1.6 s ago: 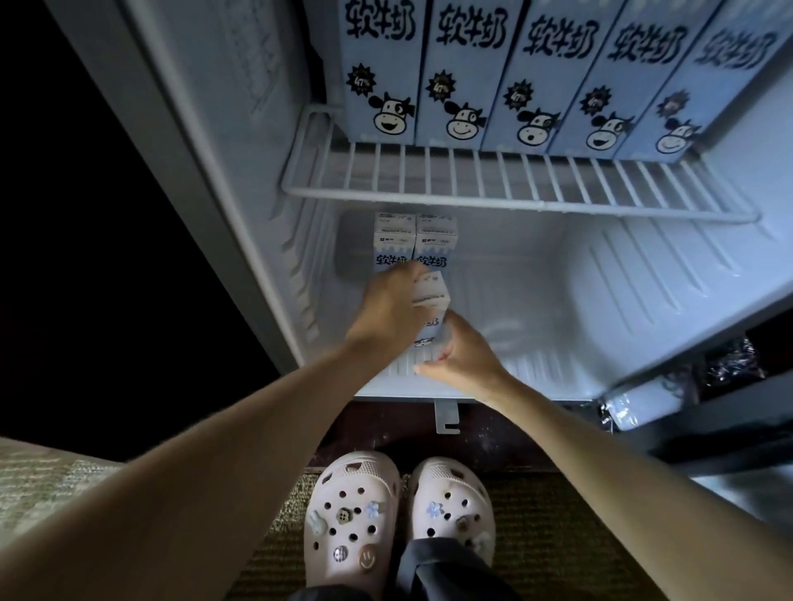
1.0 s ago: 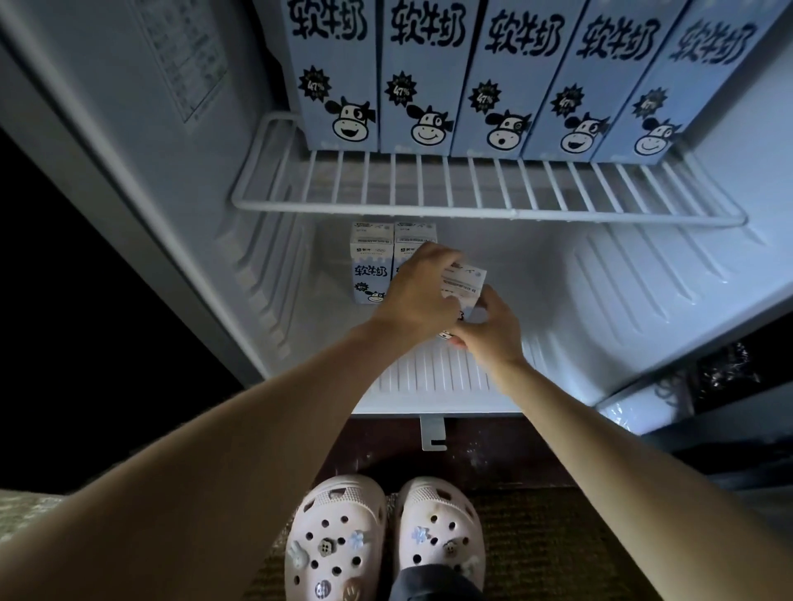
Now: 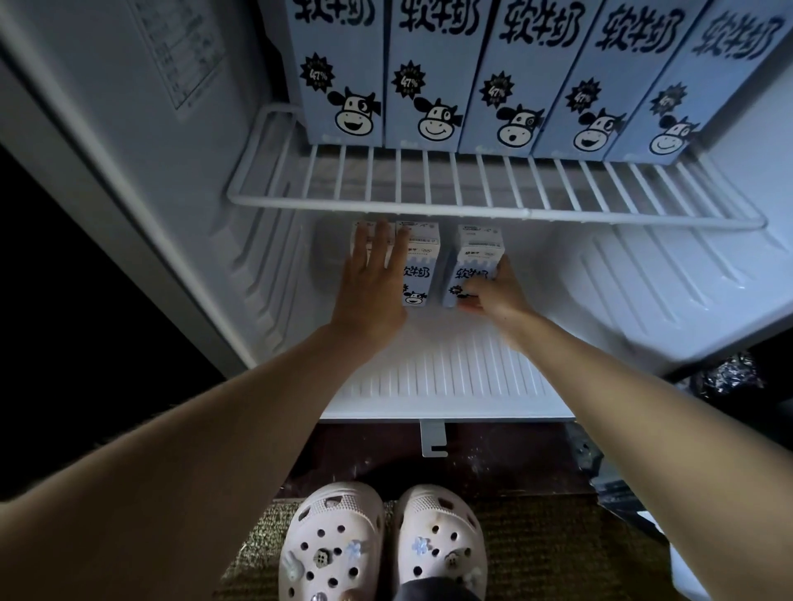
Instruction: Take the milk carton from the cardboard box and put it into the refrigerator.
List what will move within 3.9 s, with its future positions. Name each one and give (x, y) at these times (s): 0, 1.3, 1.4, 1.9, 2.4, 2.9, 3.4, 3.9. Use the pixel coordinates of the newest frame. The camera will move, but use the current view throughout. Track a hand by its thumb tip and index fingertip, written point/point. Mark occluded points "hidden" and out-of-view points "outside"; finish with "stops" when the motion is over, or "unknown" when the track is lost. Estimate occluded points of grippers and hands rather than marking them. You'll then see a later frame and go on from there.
blue and white milk carton: (473, 266) (455, 268) stops
left hand: (392, 291)/(401, 214) (350, 294)/(389, 289) (260, 314)/(334, 308) unknown
right hand: (464, 286)/(473, 255) (430, 316)/(411, 320) (400, 335)/(373, 340) unknown

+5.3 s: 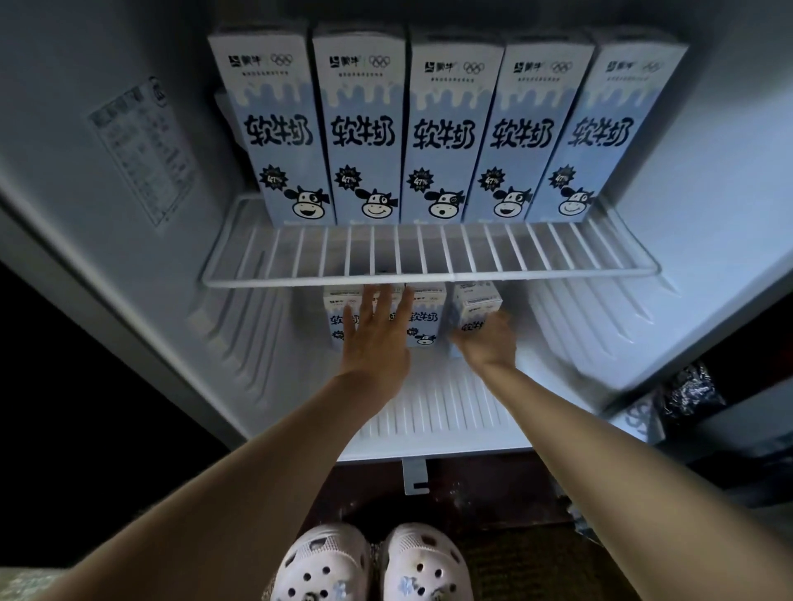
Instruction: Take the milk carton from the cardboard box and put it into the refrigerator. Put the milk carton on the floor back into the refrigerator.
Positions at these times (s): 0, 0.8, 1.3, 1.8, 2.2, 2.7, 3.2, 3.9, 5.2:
blue and white milk carton: (475, 315) (463, 310) (458, 322) stops
left hand: (395, 334)/(405, 274) (393, 336)/(403, 272) (395, 350)/(404, 281) (490, 521)/(505, 444) unknown
right hand: (445, 317)/(474, 317) (442, 338)/(463, 311) (453, 346)/(465, 327) (718, 499)/(636, 438) unknown

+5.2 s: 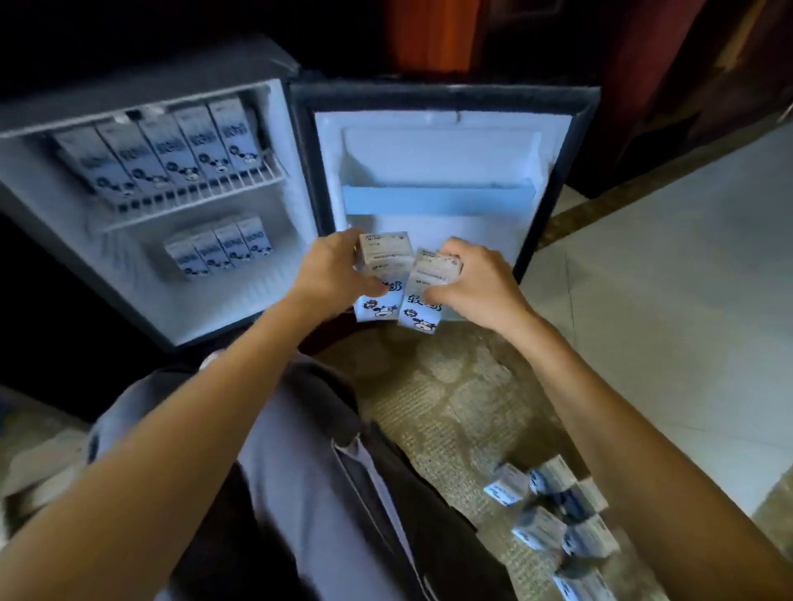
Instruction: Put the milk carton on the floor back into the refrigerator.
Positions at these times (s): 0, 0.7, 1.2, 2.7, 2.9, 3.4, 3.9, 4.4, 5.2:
blue and white milk carton: (383, 276) (137, 196) (110, 181) (119, 184) (119, 183) (125, 187) (101, 176) stops
blue and white milk carton: (428, 291) (168, 177) (139, 166) (151, 169) (147, 169) (144, 170) stops
left hand: (385, 286)/(373, 255) (137, 208)/(112, 182) (112, 191)/(87, 161) (149, 198)/(102, 171) (151, 207)/(112, 181) (117, 212)/(120, 190) (105, 205)/(71, 174) (296, 237)/(314, 249) (578, 532)/(566, 544)
right hand: (421, 295)/(432, 275) (177, 193)/(175, 170) (152, 172)/(131, 140) (160, 188)/(166, 170) (155, 193)/(159, 167) (153, 199)/(176, 196) (180, 201)/(183, 203) (354, 238)/(352, 252) (582, 577)/(596, 557)

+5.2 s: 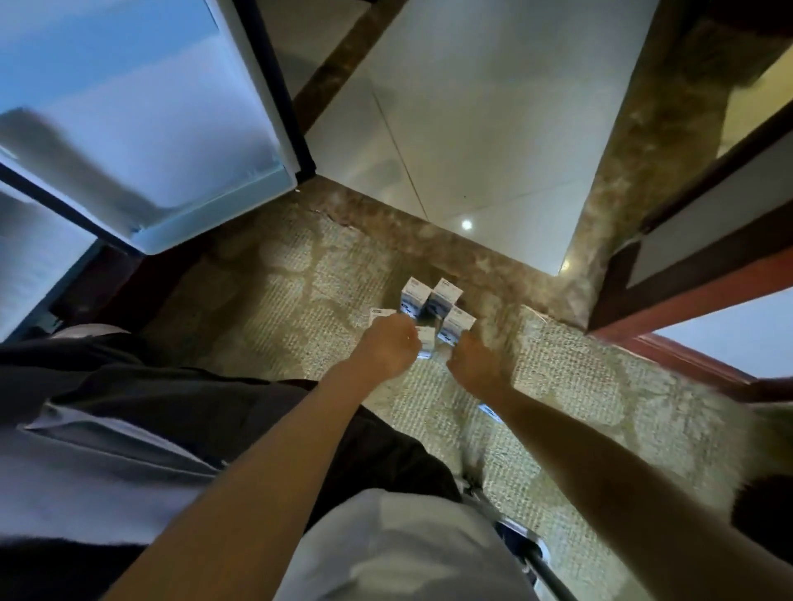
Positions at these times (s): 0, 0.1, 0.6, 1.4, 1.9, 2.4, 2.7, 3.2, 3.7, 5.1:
blue and white milk carton: hidden (461, 359) (426, 356) (348, 342) (266, 260) outside outside outside outside outside
blue and white milk carton: (424, 341) (424, 341) (424, 341) (414, 342) (359, 306) (58, 209) outside outside outside outside
left hand: (408, 331)/(407, 345) (415, 335)/(412, 349) (394, 360)/(390, 329) (370, 345)/(350, 328) (295, 263)/(264, 249) outside outside outside outside outside
right hand: (451, 357)/(460, 337) (460, 364)/(471, 343) (433, 360)/(434, 339) (420, 345)/(415, 327) (347, 301)/(355, 274) (13, 193)/(31, 177) outside outside outside outside

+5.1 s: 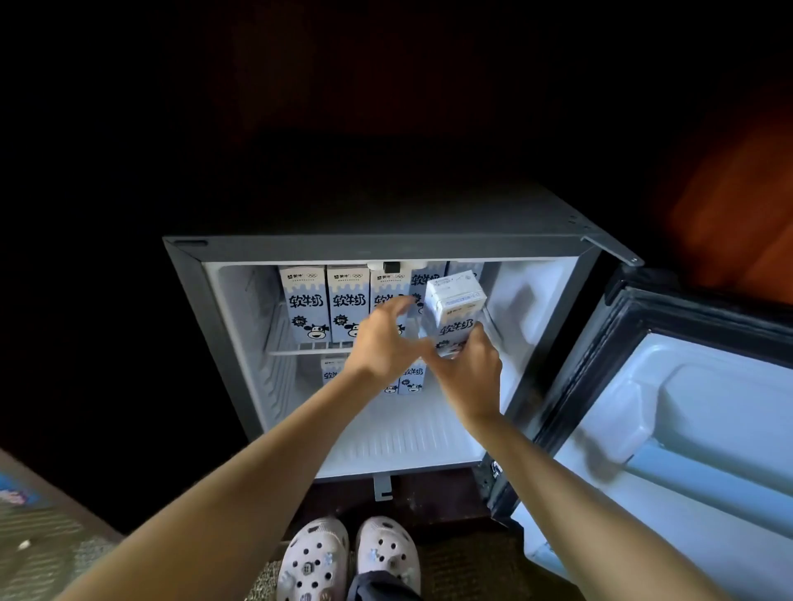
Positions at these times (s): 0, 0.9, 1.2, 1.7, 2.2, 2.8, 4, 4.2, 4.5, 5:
blue and white milk carton: (454, 315) (428, 303) stops
left hand: (430, 333)/(418, 297) (377, 340)/(381, 326) (387, 349)/(385, 327) (562, 475)/(551, 478) outside outside outside outside outside outside
right hand: (420, 338)/(456, 333) (423, 330)/(435, 325) (442, 328)/(446, 325) (650, 494)/(632, 451) outside outside outside outside outside outside

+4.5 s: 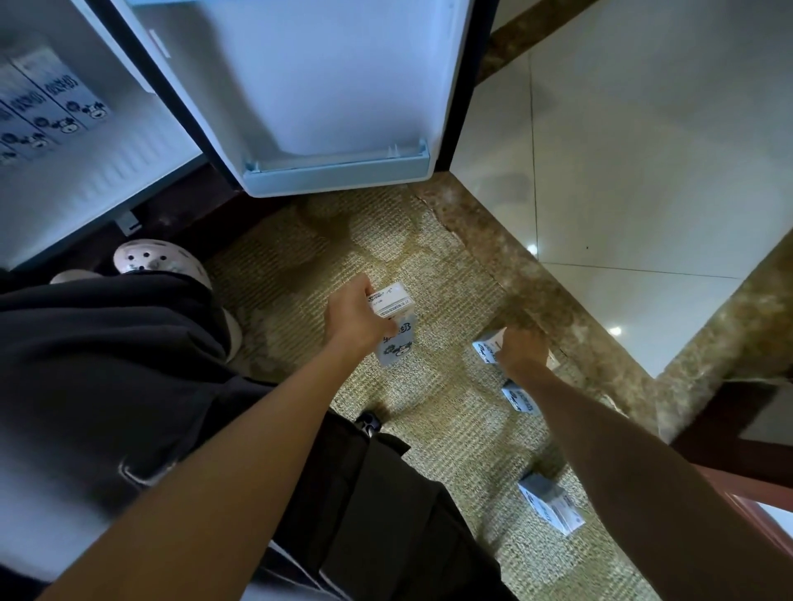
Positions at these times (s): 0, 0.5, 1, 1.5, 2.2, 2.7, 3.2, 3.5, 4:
blue and white milk carton: (393, 323) (388, 286) (62, 120) outside outside outside outside outside outside
blue and white milk carton: (493, 347) (438, 308) (188, 154) outside outside (16, 131) (26, 134) stops
left hand: (392, 328)/(374, 304) (382, 288)/(369, 264) (58, 105)/(1, 75) outside outside outside outside outside outside
right hand: (503, 352)/(512, 339) (439, 309)/(448, 289) (184, 139)/(172, 102) outside outside (18, 133)/(9, 109) (20, 148)/(24, 130) (16, 148)/(34, 129) (21, 140)/(37, 130)

